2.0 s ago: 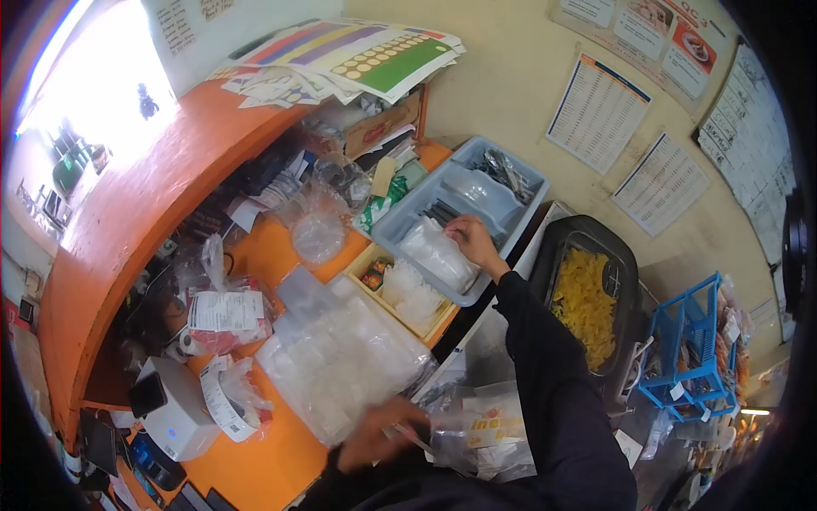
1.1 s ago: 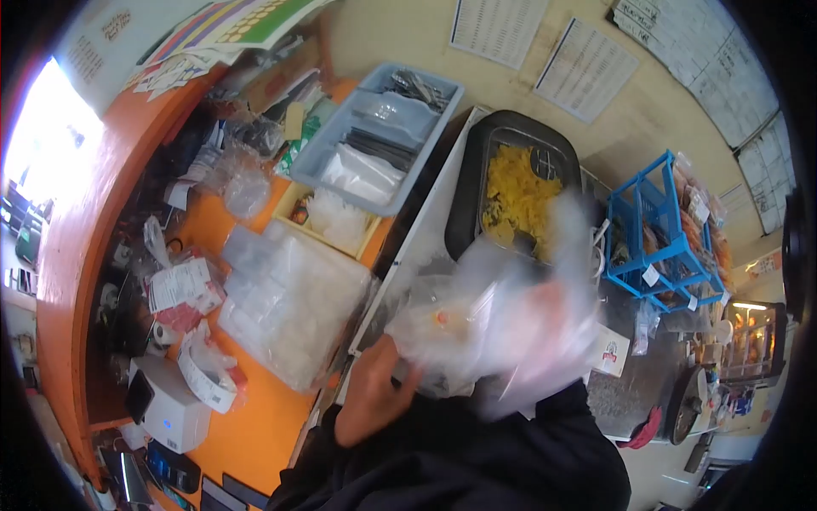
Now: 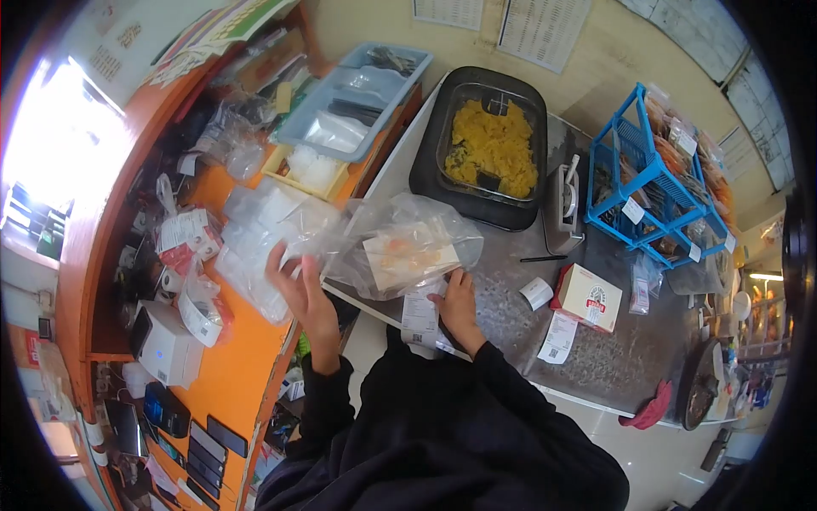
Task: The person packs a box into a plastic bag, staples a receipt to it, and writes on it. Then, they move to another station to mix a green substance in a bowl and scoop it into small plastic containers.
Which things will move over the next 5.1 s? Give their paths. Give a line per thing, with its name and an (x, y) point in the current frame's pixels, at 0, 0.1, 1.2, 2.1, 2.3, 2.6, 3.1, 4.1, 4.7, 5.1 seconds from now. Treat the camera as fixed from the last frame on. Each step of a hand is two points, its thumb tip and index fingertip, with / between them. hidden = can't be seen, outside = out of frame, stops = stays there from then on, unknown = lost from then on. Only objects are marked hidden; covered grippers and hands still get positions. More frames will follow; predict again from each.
clear plastic carrier bag: (398, 245) (398, 245) (423, 251) (403, 266) (406, 259) (403, 253) stops
white sticker label: hidden hidden (472, 319) (437, 272) (457, 266) (451, 266) (442, 260) (416, 268) stops
left hand: (300, 258)/(294, 248) (301, 281)/(289, 271) (485, 323)/(472, 332) (413, 342)/(413, 328) (427, 297)/(431, 281) (402, 265)/(408, 248) (393, 273)/(395, 251) (392, 283)/(390, 275) (392, 284)/(392, 275) (393, 284)/(397, 274)
right hand: (439, 288)/(454, 273) (440, 289)/(454, 274) (498, 344)/(498, 333) (425, 254)/(423, 260) (453, 245)/(449, 254) (453, 249)/(445, 254) (448, 254)/(446, 250) (419, 269)/(423, 257) (416, 266)/(424, 254) (435, 268)/(440, 250)

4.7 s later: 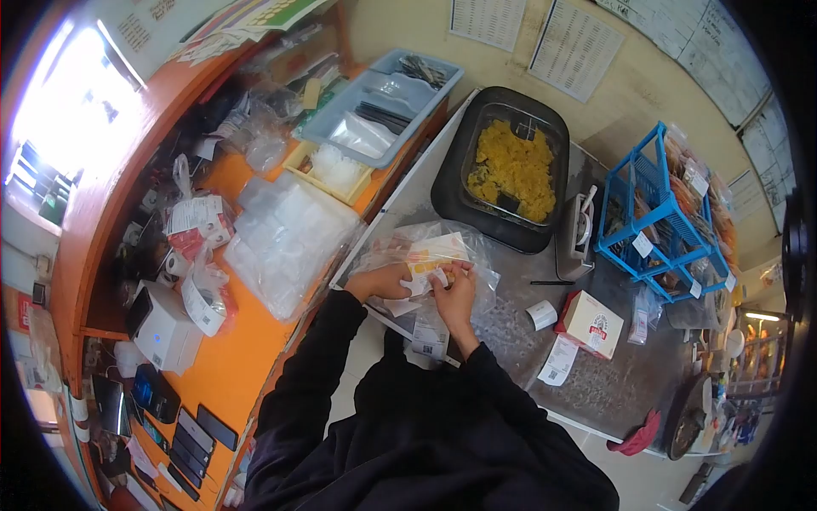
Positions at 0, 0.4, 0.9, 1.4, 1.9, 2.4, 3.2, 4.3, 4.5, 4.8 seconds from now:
white and orange food box: (431, 257) (432, 258) (435, 260) (432, 260) (434, 268) (432, 273) (429, 268) (422, 307) (452, 358) (463, 379)
clear plastic carrier bag: (419, 262) (420, 262) (421, 263) (419, 263) (423, 274) (428, 279) (444, 280) (429, 292) (471, 326) (460, 346)
left hand: (406, 294)/(406, 285) (407, 294)/(411, 285) (407, 297)/(407, 288) (410, 298)/(409, 285) (429, 317)/(432, 301) (521, 333)/(519, 326) (407, 302)/(397, 288) (367, 228)/(447, 204) (441, 293)/(499, 303) (488, 359)/(521, 367)
right hand: (432, 278)/(441, 268) (451, 283)/(457, 266) (441, 298)/(435, 292) (454, 292)/(451, 284) (502, 285)/(512, 262) (483, 289)/(493, 274) (513, 271)/(504, 275) (442, 272)/(425, 250) (490, 250)/(478, 262) (413, 260)/(418, 276)

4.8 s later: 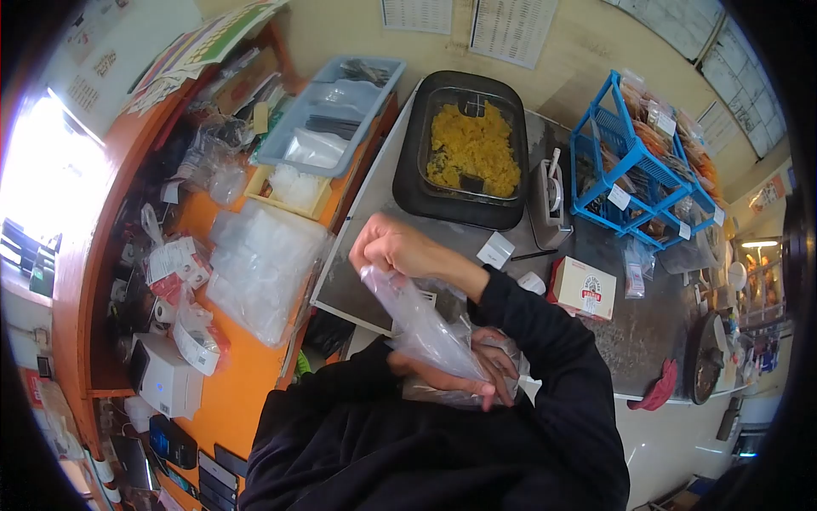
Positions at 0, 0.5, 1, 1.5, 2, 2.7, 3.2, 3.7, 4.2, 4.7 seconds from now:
white and orange food box: (460, 370) (455, 310) (394, 245) (401, 254) (405, 260) stops
clear plastic carrier bag: (437, 340) (419, 331) (378, 248) (407, 278) (405, 299) (401, 289) (384, 236) (385, 267) (397, 278) (396, 280)
left hand: (470, 348)/(510, 349) (453, 279)/(472, 257) (390, 250)/(394, 223) (410, 257)/(425, 240) (414, 257)/(410, 234) (410, 258)/(412, 236) (413, 245)/(404, 245) (404, 267)/(407, 263) (395, 258)/(395, 250) (392, 264)/(399, 253)
right hand: (369, 262)/(377, 277) (464, 253)/(438, 242) (395, 332)/(397, 304) (442, 277)/(443, 272) (274, 182)/(272, 178) (281, 139)/(279, 134) (435, 258)/(435, 255) (415, 263)/(418, 253) (403, 274)/(416, 251) (406, 276)/(429, 248)

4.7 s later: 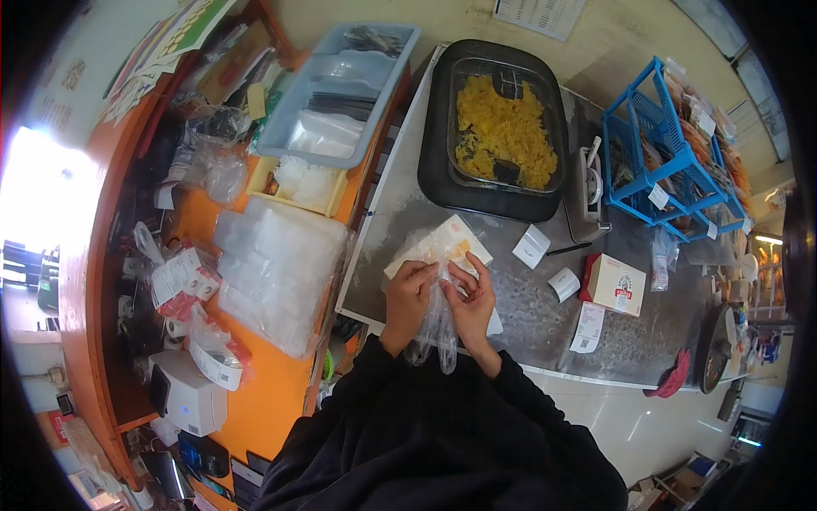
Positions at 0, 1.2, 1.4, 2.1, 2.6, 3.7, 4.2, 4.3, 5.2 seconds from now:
printed paper receipt: (490, 322) (490, 322) (490, 322) (490, 322) (531, 337) (526, 325) (639, 370) (667, 386) (610, 430)
black pen: (569, 248) (569, 248) (569, 248) (567, 247) (520, 304) (608, 329) (546, 307) (552, 271) hidden
left hand: (429, 274)/(437, 263) (433, 258)/(438, 259) (429, 246)/(431, 248) (485, 339)/(487, 319) (493, 330)/(475, 296) (469, 301)/(445, 297) (530, 347)/(524, 299) (541, 358)/(538, 302) (499, 353)/(491, 288)
right hand: (444, 286)/(468, 254) (446, 284)/(444, 254) (451, 289)/(430, 262) (567, 255)/(563, 243) (514, 302)/(509, 301) (598, 324)/(597, 321) (553, 312)/(557, 292) (551, 286)/(554, 267) (528, 246)/(536, 232)

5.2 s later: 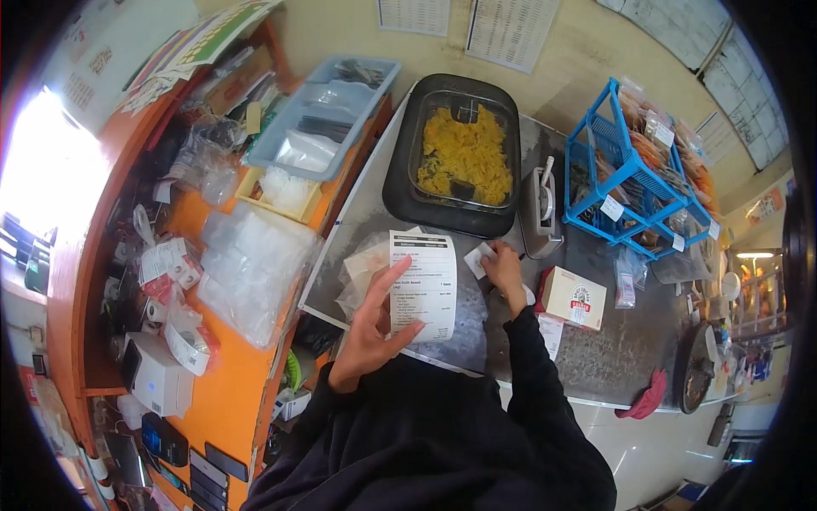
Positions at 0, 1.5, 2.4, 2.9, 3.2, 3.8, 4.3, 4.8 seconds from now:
white and orange food box: (378, 264) (378, 264) (378, 264) (378, 264) (378, 264) (378, 264) (396, 265) (398, 294)
clear plastic carrier bag: (368, 275) (368, 275) (368, 275) (368, 275) (368, 275) (368, 275) (408, 290) (426, 289)
printed paper receipt: (423, 286) (433, 293) (396, 272) (355, 229) (378, 254) (373, 254) (395, 258) (396, 299)
small white printed label: (480, 259) (453, 315) (460, 263) (463, 234) (449, 243) (432, 251) (423, 253) hidden
left hand: (422, 328)/(411, 262) (432, 322)/(432, 309) (402, 293)/(404, 284) (346, 233)/(345, 217) (382, 250)/(412, 237) (406, 263)/(418, 243) (400, 264)/(413, 241) (400, 281)/(396, 250)
right hand: (482, 260)/(491, 247) (453, 325)/(450, 312) (483, 270)/(482, 252) (477, 252)/(484, 225) (461, 258)/(470, 239) (446, 266)/(442, 248) (498, 248)/(509, 232) (556, 231)/(555, 226)

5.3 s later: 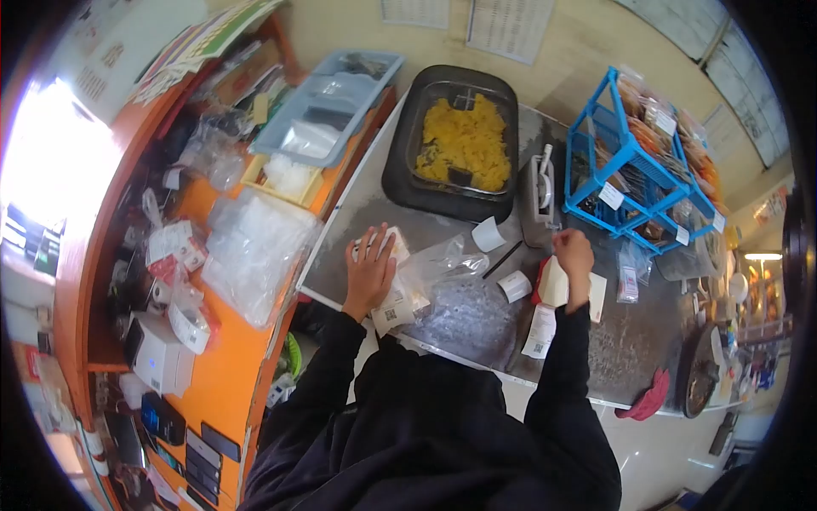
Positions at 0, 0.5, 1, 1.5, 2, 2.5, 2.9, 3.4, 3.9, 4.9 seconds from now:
white and orange food box: (391, 275) (383, 273) (389, 274) (270, 332) (228, 354) stops
clear plastic carrier bag: (416, 271) (410, 268) (413, 265) (275, 316) (219, 333) stops
printed paper receipt: (389, 284) (379, 273) (377, 281) (247, 341) (224, 361) stops
empty clear plastic bag: hidden hidden hidden hidden hidden (260, 249) (259, 251) (255, 250) (262, 247) (454, 255)
left hand: (391, 261)/(393, 235) (394, 307)/(394, 278) (378, 299)/(349, 277) (267, 362)/(251, 352) (226, 367)/(213, 372) (258, 268)/(256, 260) (261, 281)/(259, 269) (251, 270)/(252, 271) (243, 218)/(251, 236) (372, 279)/(380, 281)
right hand: (559, 237)/(564, 237) (399, 308)/(407, 302) (426, 311)/(432, 289) (319, 361)/(302, 324) (485, 282)/(496, 260) (573, 288)/(585, 277) (563, 290)/(576, 281) (494, 277)/(499, 267) (307, 256)/(306, 210) (502, 226)/(531, 215)

